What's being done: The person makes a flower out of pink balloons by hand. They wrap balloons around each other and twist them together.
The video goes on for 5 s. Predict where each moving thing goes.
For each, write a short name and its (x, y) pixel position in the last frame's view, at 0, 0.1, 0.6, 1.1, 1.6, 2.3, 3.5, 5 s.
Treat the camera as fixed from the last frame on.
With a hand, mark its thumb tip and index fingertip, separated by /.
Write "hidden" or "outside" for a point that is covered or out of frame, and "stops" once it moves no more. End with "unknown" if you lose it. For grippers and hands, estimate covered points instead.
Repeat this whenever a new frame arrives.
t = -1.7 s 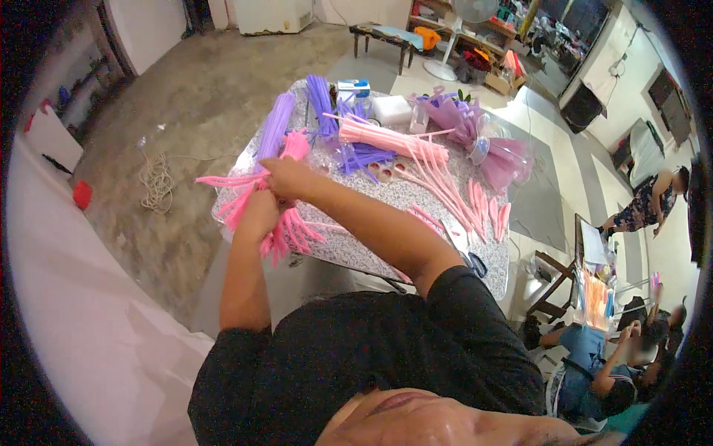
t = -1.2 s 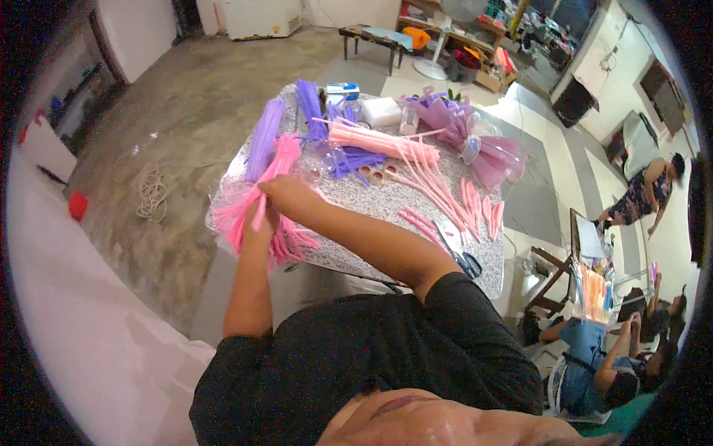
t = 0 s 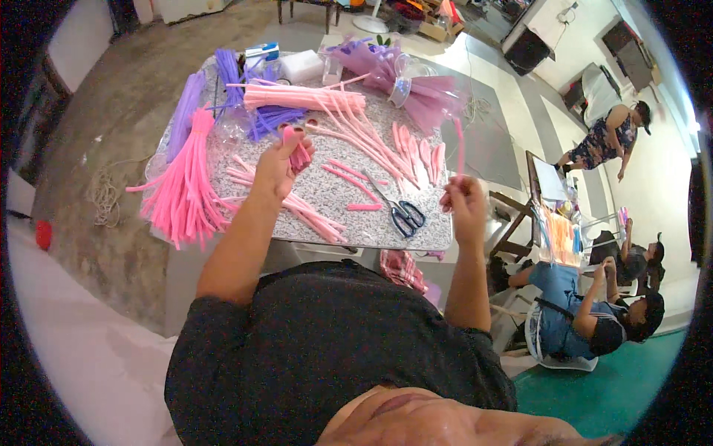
bunch of short pink pipe cleaners: (297, 153) (303, 158) (280, 175) (291, 198) (290, 193) (292, 194) (307, 168) (304, 167)
long pink pipe cleaner: (460, 151) (439, 163) (431, 144) (422, 125) (413, 106) (317, 58) (455, 195) (350, 191)
left hand: (295, 135)/(304, 136) (297, 142)/(305, 142) (272, 155)/(284, 157) (281, 184)/(294, 185) (279, 180)/(291, 182) (283, 180)/(295, 183) (316, 169)/(308, 171) (338, 173)/(351, 168)
right hand: (456, 186)/(454, 182) (436, 181)/(436, 177) (369, 148)/(371, 148) (374, 133)/(379, 131) (407, 119)/(407, 116) (344, 66)/(344, 63) (459, 208)/(455, 200) (370, 219)/(367, 226)

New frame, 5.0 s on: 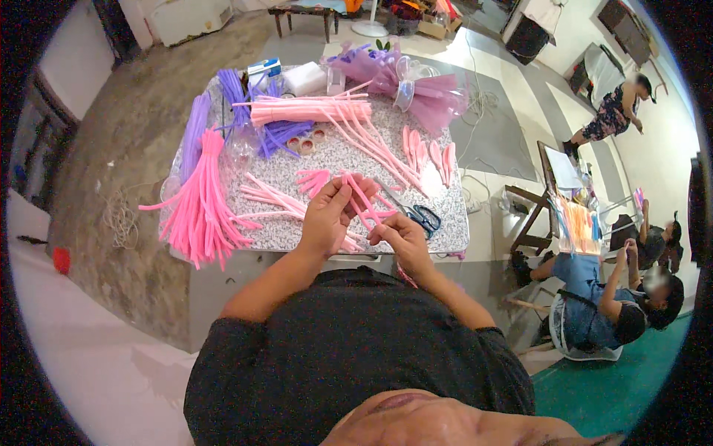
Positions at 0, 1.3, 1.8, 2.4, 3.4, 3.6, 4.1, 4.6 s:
bunch of short pink pipe cleaners: (314, 181) (314, 181) (314, 181) (314, 181) (319, 182) (320, 181) (343, 169) (365, 194)
long pink pipe cleaner: (360, 201) (343, 208) (349, 208) (369, 206) (411, 191) (410, 198) (408, 192) (382, 197)
left hand: (346, 185)/(359, 178) (315, 174)/(323, 173) (319, 177)/(326, 175) (349, 177)/(353, 174) (323, 173)/(317, 170) (325, 174)/(318, 171) (342, 162)/(340, 161) (367, 183)/(363, 181)
right hand: (382, 227)/(380, 233) (369, 243)/(369, 241) (378, 234)/(382, 237) (390, 235)/(394, 228) (413, 219)/(414, 223) (412, 227)/(414, 229) (410, 221)/(414, 219) (400, 218)/(405, 214)

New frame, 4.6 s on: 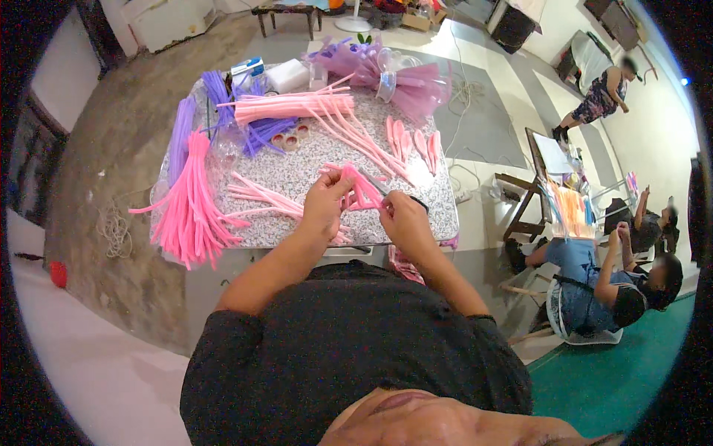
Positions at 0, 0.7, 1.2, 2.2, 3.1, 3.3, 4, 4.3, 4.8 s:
bunch of short pink pipe cleaners: (350, 186) (347, 185) (349, 192) (364, 200) (368, 200) (366, 200) (371, 209) (371, 213) (375, 216)
long pink pipe cleaner: (368, 188) (381, 198) (360, 202) (372, 184) (377, 188) (376, 188) (377, 191) (381, 192) (385, 187)
left hand: (351, 175)/(347, 173) (340, 178)/(337, 175) (345, 179)/(341, 176) (364, 199)/(363, 191) (375, 209)/(381, 206) (375, 208)/(381, 211) (375, 216)/(384, 216) (376, 221)/(385, 220) (379, 223)/(384, 225)
right hand: (387, 209)/(391, 204) (383, 205)/(383, 205) (369, 219)/(372, 214) (371, 207)/(380, 209) (378, 201)/(380, 203) (376, 201)/(379, 204) (387, 195)/(380, 179) (391, 190)/(391, 171) (395, 179)/(392, 177)

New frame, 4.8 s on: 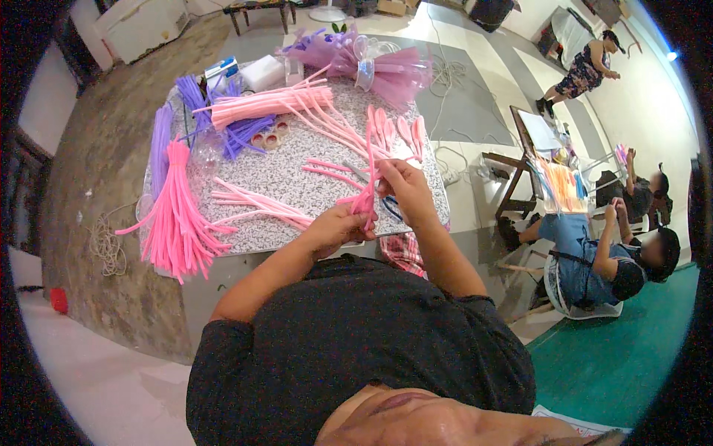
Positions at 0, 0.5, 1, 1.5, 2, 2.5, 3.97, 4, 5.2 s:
bunch of short pink pipe cleaners: (363, 209) (365, 212) (368, 214) (366, 229) (353, 218) (352, 222) (344, 217) (344, 217) (362, 202)
long pink pipe cleaner: (371, 178) (374, 183) (375, 183) (377, 183) (356, 185) (360, 186) (359, 184) (359, 184) (372, 214)
left hand: (368, 216)/(373, 217) (367, 222)/(372, 224) (369, 212)/(377, 209) (377, 216)/(375, 229) (359, 203)/(364, 216) (361, 209)/(367, 219) (351, 198)/(353, 200) (350, 198)/(353, 200) (363, 212)/(360, 205)
right hand: (381, 170)/(377, 167) (373, 167)/(377, 163) (372, 158)/(377, 156) (381, 143)/(384, 144) (374, 180)/(370, 191) (359, 196)/(360, 201) (367, 189)/(359, 193) (366, 191)/(359, 194) (372, 207)/(369, 211)

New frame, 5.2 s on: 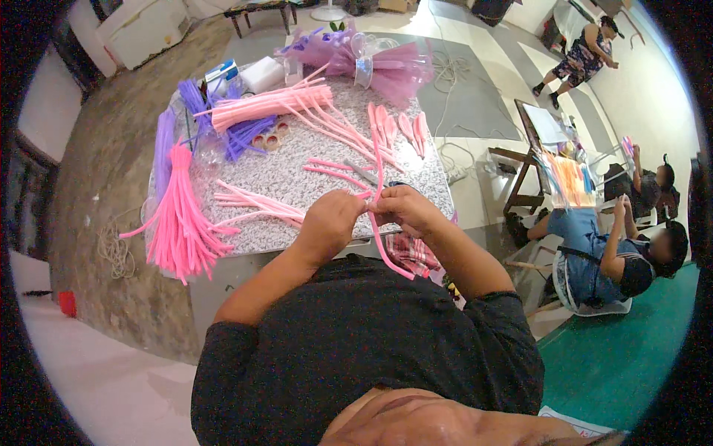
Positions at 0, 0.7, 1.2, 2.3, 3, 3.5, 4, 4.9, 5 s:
bunch of short pink pipe cleaners: (362, 201) (359, 198) (358, 201) hidden (345, 202) (350, 208) stops
long pink pipe cleaner: (373, 212) (378, 203) (367, 202) (360, 173) (344, 182) (349, 182) (343, 185) stops
left hand: (363, 210)/(360, 204) (361, 211)/(360, 212) (358, 209)/(356, 205) (347, 198)/(345, 196) (340, 189)/(335, 185) (343, 193)/(339, 191) (342, 192)/(343, 193) (344, 196)/(344, 198) (344, 198)/(345, 198)
right hand: (373, 205)/(371, 209) (374, 214)/(371, 204) (378, 200)/(377, 197) (357, 191)/(363, 195) (369, 196)/(369, 191) (360, 196)/(360, 193) (356, 204)/(358, 207) (364, 204)/(357, 196) (368, 194)/(358, 187)

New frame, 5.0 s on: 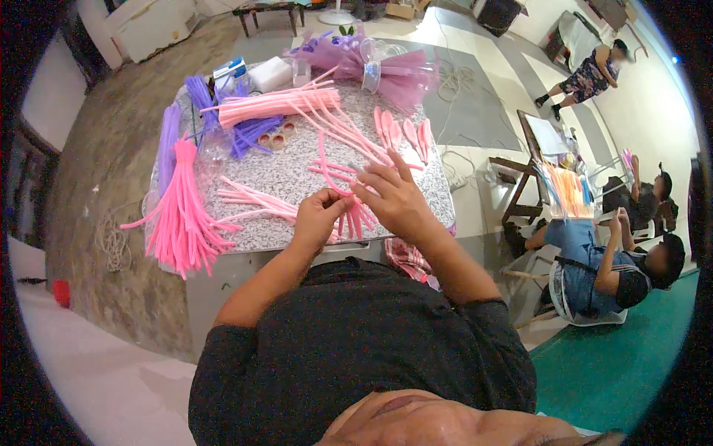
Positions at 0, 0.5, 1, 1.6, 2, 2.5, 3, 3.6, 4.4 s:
bunch of short pink pipe cleaners: (353, 215) (349, 207) (345, 206) (355, 199) (357, 198) (353, 193) (353, 189) (373, 188) (402, 204)
long pink pipe cleaner: (344, 191) (332, 183) (326, 180) (342, 178) (348, 187) (351, 183) (350, 179) (376, 182) (402, 201)
left hand: (349, 200)/(349, 201) (341, 192)/(340, 191) (340, 191)/(340, 190) (333, 189)/(338, 180) (344, 192)/(344, 187) (344, 176)/(345, 175) (342, 172)/(342, 169) (369, 169)/(379, 175) (401, 201)/(393, 210)
right hand: (373, 197)/(364, 190) (364, 203)/(360, 194) (348, 209)/(347, 217) (362, 204)/(357, 211) (362, 200)/(359, 210) (356, 190)/(356, 199) (355, 192)/(345, 202) (382, 200)/(381, 212) (414, 218)/(413, 227)

